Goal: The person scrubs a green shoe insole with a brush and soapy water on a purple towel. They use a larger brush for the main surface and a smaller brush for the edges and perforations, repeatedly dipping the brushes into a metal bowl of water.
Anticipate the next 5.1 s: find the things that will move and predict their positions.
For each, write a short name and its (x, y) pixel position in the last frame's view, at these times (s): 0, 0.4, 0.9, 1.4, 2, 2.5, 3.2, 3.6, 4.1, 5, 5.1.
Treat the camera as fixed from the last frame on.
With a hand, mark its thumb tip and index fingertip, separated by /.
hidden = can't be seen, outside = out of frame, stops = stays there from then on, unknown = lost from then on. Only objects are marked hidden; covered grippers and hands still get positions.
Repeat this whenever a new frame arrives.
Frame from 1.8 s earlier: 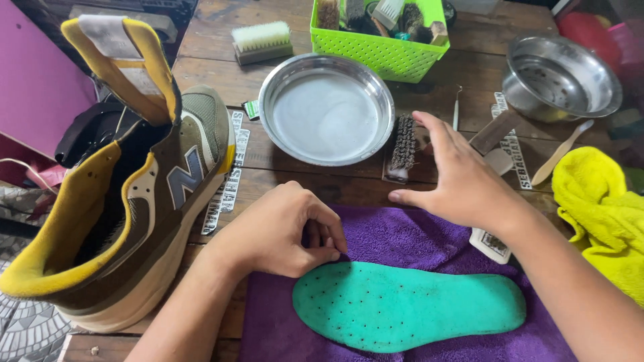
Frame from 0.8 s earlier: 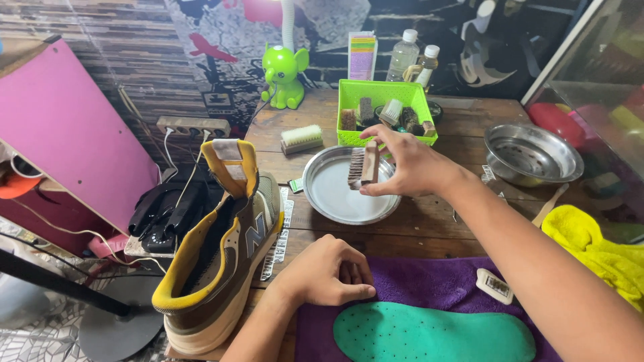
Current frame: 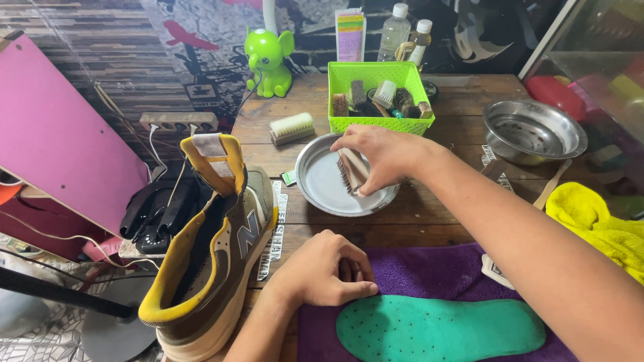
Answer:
wooden scrub brush: (352, 171) (352, 171) (376, 157) (387, 176) (395, 190) (403, 204) (452, 270) (438, 306) (421, 335) (431, 282) (410, 322)
green shoe insole: (440, 327) (441, 327) (438, 333) (438, 336) (407, 326) (402, 321) (396, 326) (396, 322) (395, 322) (396, 329) (392, 324)
left hand: (375, 290)/(369, 290) (398, 311)/(408, 291) (407, 310)/(407, 301) (409, 308)/(412, 313) (371, 316)/(385, 311) (375, 298)/(382, 295) (381, 303)/(381, 292) (381, 302)/(380, 292) stops
right hand: (363, 195)/(331, 151) (362, 196)/(329, 151) (390, 186)/(356, 136) (411, 209)/(367, 155) (421, 215)/(369, 164) (425, 236)/(376, 176) (452, 305)/(455, 251) (428, 333)/(438, 289) outside/(415, 317) (418, 304)/(433, 266) (393, 353)/(405, 302)

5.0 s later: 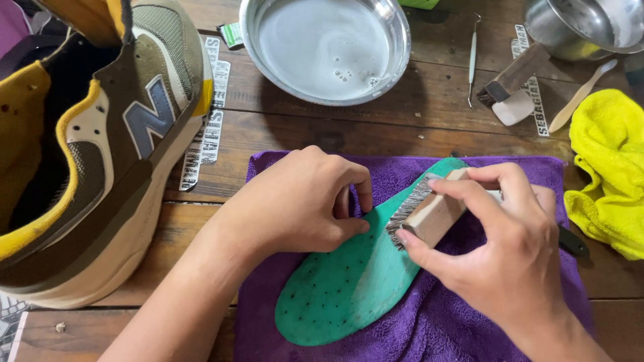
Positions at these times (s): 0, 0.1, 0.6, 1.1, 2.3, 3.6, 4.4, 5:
wooden scrub brush: (430, 211) (396, 263) (395, 277) (467, 201) (442, 212) (444, 185) (423, 269) (444, 224)
left hand: (356, 229)/(359, 217) (354, 228)/(358, 216) (336, 230)/(360, 219) (337, 229)/(373, 218) (342, 228)/(376, 220) (339, 231)/(367, 220) stops
right hand: (403, 234)/(434, 189) (365, 293)/(392, 236) (367, 319)/(390, 260) (442, 227)/(475, 182) (417, 248)/(442, 194) (418, 204)/(456, 166) (402, 300)/(434, 245) (416, 240)/(455, 204)

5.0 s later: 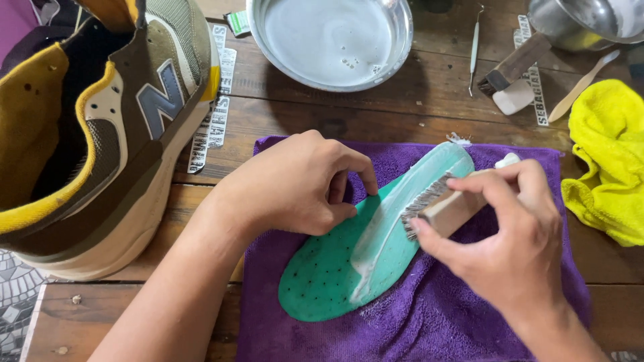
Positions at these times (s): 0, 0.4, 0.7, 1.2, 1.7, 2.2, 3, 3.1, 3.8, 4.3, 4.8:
wooden scrub brush: (444, 207) (414, 255) (410, 262) (437, 215) (523, 105) (367, 24) (388, 11) (395, 19) (426, 78) (358, 280) (353, 247)
left hand: (342, 211)/(371, 202) (341, 209)/(370, 198) (346, 211)/(371, 202) (349, 213)/(370, 202) (346, 211)/(367, 198) (349, 211)/(365, 199) (350, 210)/(364, 199) (350, 210)/(365, 198) (348, 209)/(365, 198) (324, 219)/(324, 206) (327, 221)/(322, 206)
right hand: (417, 223)/(454, 187) (388, 278)/(417, 233) (381, 291)/(407, 238) (408, 236)/(438, 197) (521, 130)/(540, 68) (377, 68)/(343, 12) (399, 73)/(369, 4) (411, 77)/(380, 14) (449, 127)/(398, 85) (331, 332)/(360, 253) (335, 278)/(358, 225)

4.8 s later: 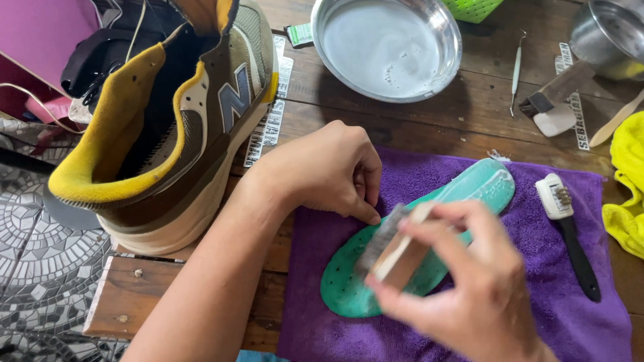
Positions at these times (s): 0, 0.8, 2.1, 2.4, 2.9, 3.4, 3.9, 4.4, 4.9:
wooden scrub brush: (397, 248) (359, 283) (351, 283) (352, 286) (418, 265) (479, 245) (469, 255) (470, 230) (482, 197)
green shoe insole: (425, 244) (418, 224) (416, 224) (418, 226) (409, 237) (414, 241) (416, 240) (411, 239) (411, 238)
left hand: (371, 222)/(368, 208) (369, 217)/(362, 205) (368, 213)/(363, 204) (369, 212)/(362, 204) (375, 223)/(365, 207) (374, 221)/(367, 207) (371, 219)/(368, 208) (383, 217)/(398, 216) (383, 217)/(399, 216)
right hand: (377, 277)/(406, 227) (325, 317)/(358, 263) (335, 329)/(348, 261) (334, 331)/(347, 263) (394, 289)/(420, 238) (455, 273)/(490, 228) (441, 294)/(475, 239) (443, 255)/(479, 212) (451, 219)/(489, 183)

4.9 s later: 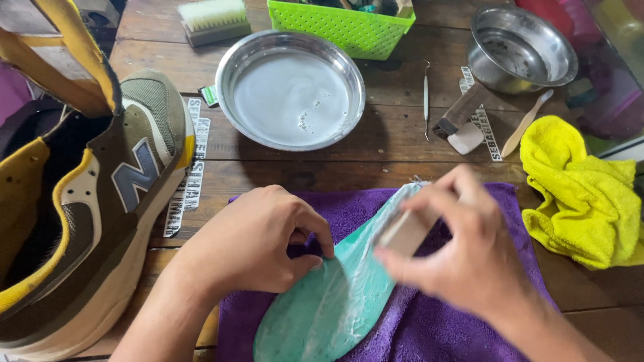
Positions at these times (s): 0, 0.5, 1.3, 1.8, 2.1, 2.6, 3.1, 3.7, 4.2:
wooden scrub brush: (404, 228) (379, 283) (374, 242) (391, 233) (485, 188) (500, 164) (437, 166) (441, 180) (512, 147)
green shoe insole: (340, 284) (339, 283) (336, 292) (340, 288) (348, 279) (360, 272) (361, 269) (347, 255) (388, 308)
left hand: (309, 266)/(327, 261) (308, 261)/(328, 264) (315, 267)/(321, 257) (306, 262)/(330, 252) (341, 267)/(327, 262) (351, 268)/(322, 252) (366, 323)/(321, 279) (348, 299)/(337, 269) (372, 352)/(359, 294)
right hand: (381, 254)/(407, 214) (366, 326)/(385, 266) (356, 275)/(382, 226) (376, 266)/(395, 216) (480, 206)/(506, 167) (496, 194)/(522, 144) (422, 218)/(447, 147) (432, 236)/(448, 163) (501, 198)/(536, 128)

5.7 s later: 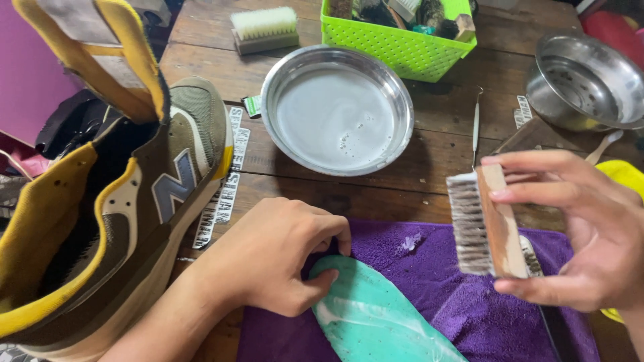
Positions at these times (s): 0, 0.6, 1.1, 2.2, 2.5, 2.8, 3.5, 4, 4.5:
wooden scrub brush: (486, 223) (365, 128) (360, 124) (398, 146) (418, 176) (376, 317) (386, 338) (411, 296) (405, 312)
green shoe insole: (392, 327) (370, 313) (377, 317) outside outside outside (381, 343) (387, 350) outside
left hand: (322, 280)/(336, 261) (321, 281)/(336, 259) (322, 282)/(338, 258) (314, 275)/(349, 273) (304, 273)/(329, 271) (317, 272)/(326, 277) (317, 270)/(330, 267) (310, 270)/(328, 265) (323, 269)/(337, 271)
right hand: (493, 287)/(502, 196) (380, 161)/(344, 104) (371, 162)/(336, 110) (399, 193)/(388, 135) (427, 225)/(420, 150) outside/(362, 299) outside/(381, 331) (437, 352)/(404, 274) (430, 361)/(397, 294)

